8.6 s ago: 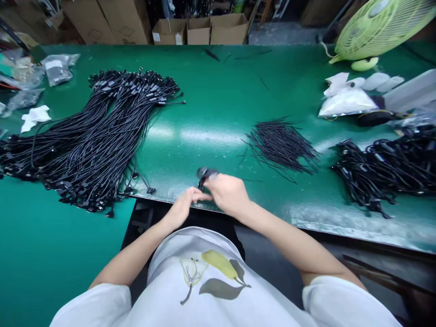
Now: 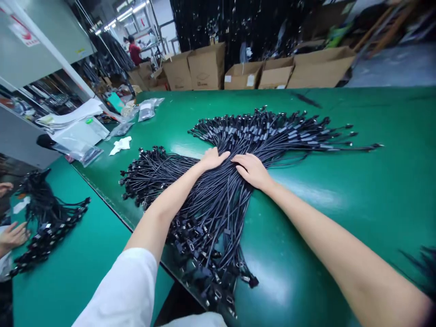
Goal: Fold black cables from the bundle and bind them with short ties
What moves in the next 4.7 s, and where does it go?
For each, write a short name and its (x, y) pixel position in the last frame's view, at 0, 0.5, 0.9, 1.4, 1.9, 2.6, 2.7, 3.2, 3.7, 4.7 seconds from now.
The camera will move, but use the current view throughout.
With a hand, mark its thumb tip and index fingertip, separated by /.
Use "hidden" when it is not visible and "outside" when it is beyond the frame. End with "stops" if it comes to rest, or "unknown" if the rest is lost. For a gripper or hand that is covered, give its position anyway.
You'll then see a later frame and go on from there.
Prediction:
black cable: hidden hidden (178, 269) (117, 271) outside outside outside outside outside outside
right hand: (238, 166)/(231, 162) (244, 175)/(237, 167) (181, 228)/(179, 213) (195, 232)/(199, 229) (220, 314)/(214, 267) outside outside outside unknown

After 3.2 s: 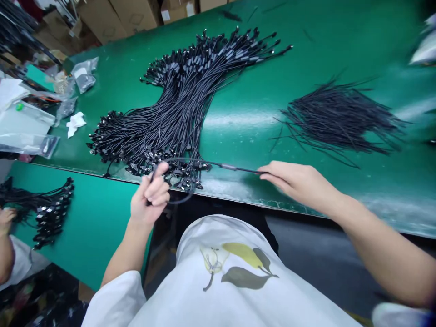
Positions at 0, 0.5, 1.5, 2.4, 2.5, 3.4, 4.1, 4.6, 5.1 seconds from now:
black cable: (187, 163) (176, 159) (213, 188) (225, 204) (229, 209) (244, 188) (243, 180) (225, 195) (223, 179)
short black tie: hidden hidden hidden hidden hidden (373, 121) (234, 180) (223, 195) (221, 184)
left hand: (155, 178)/(170, 172) (139, 164)/(148, 155) (217, 194)/(219, 197) (227, 208)/(221, 220) (230, 218)/(222, 226) (246, 191)/(240, 199) (246, 183)/(247, 179) (232, 198)/(232, 200) (227, 196)/(231, 176)
right hand: (262, 177)/(255, 176) (263, 188)/(260, 190) (226, 171)/(220, 185) (229, 207)/(219, 204) (233, 211)/(228, 212) (384, 119)/(369, 121) (249, 192)/(245, 191) (232, 205)/(229, 199) (227, 189)/(229, 192)

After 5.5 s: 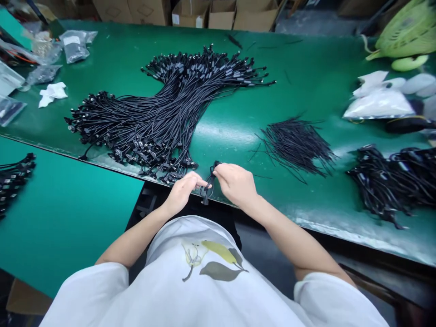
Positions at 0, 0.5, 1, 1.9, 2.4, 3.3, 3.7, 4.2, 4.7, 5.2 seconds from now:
black cable: (209, 184) (202, 191) (201, 189) (213, 178) (225, 185) (216, 176) (213, 181) (214, 182) (213, 180) (227, 183)
short black tie: (208, 185) (201, 192) (201, 187) (210, 183) (219, 185) (210, 180) (208, 184) (208, 184) (207, 181) (224, 187)
left hand: (195, 173)/(204, 187) (204, 186)/(202, 191) (199, 186)/(205, 186) (209, 186)/(212, 170) (225, 198)/(211, 185) (210, 185)/(206, 185) (208, 188)/(205, 190) (209, 188)/(209, 189) (207, 186)/(206, 185) (219, 192)/(224, 199)
right hand: (211, 176)/(214, 182) (203, 191)/(209, 194) (208, 179)/(211, 187) (217, 177)/(216, 188) (222, 178)/(226, 177) (223, 177)/(223, 172) (227, 181)/(214, 171) (234, 184)/(220, 179) (234, 174)/(222, 171) (229, 167)/(223, 166)

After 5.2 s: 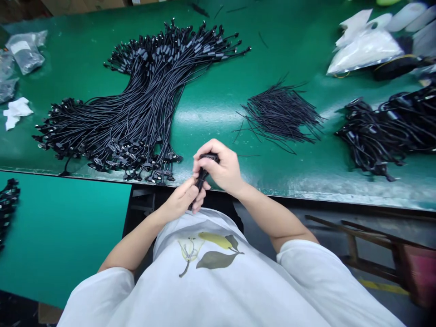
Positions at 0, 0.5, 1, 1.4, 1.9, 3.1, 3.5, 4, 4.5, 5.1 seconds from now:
black cable: (203, 174) (170, 159) (171, 158) (171, 157) (208, 161) (232, 159) (238, 168) (229, 168) (353, 140) hidden
short black tie: (201, 178) (173, 163) (174, 164) (175, 162) (206, 172) (228, 168) (233, 175) (225, 172) hidden hidden
left hand: (197, 185)/(207, 189) (175, 154)/(181, 163) (171, 154)/(180, 162) (172, 154)/(178, 161) (203, 176)/(208, 184) (229, 169)/(226, 179) (233, 178)/(227, 191) (223, 176)/(220, 170) (212, 188)/(213, 184) (164, 162)/(163, 155)
right hand: (197, 158)/(196, 156) (187, 175)/(190, 150) (178, 182)/(176, 164) (190, 175)/(185, 167) (201, 145)/(200, 149) (236, 165)/(225, 150) (233, 177)/(222, 176) (228, 172)/(220, 174) (348, 147)/(347, 144) (201, 149)/(195, 149)

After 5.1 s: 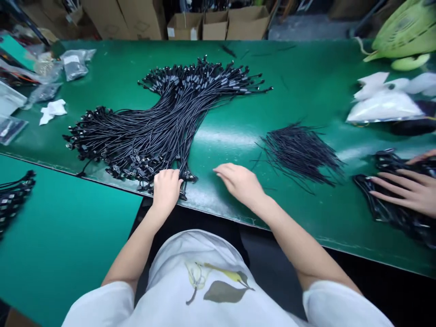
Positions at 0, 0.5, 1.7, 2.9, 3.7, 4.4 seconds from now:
black cable: hidden (174, 142) (167, 105) (179, 176) (138, 158) (185, 191)
left hand: (181, 180)/(180, 173) (169, 171)/(166, 158) (115, 190)/(121, 190) (141, 196)/(154, 201) (88, 179)/(102, 171) (180, 192)/(183, 206)
right hand: (221, 175)/(214, 173) (177, 133)/(178, 135) (243, 91)/(246, 84) (232, 161)/(233, 158) (240, 165)/(229, 161) (199, 180)/(200, 185)

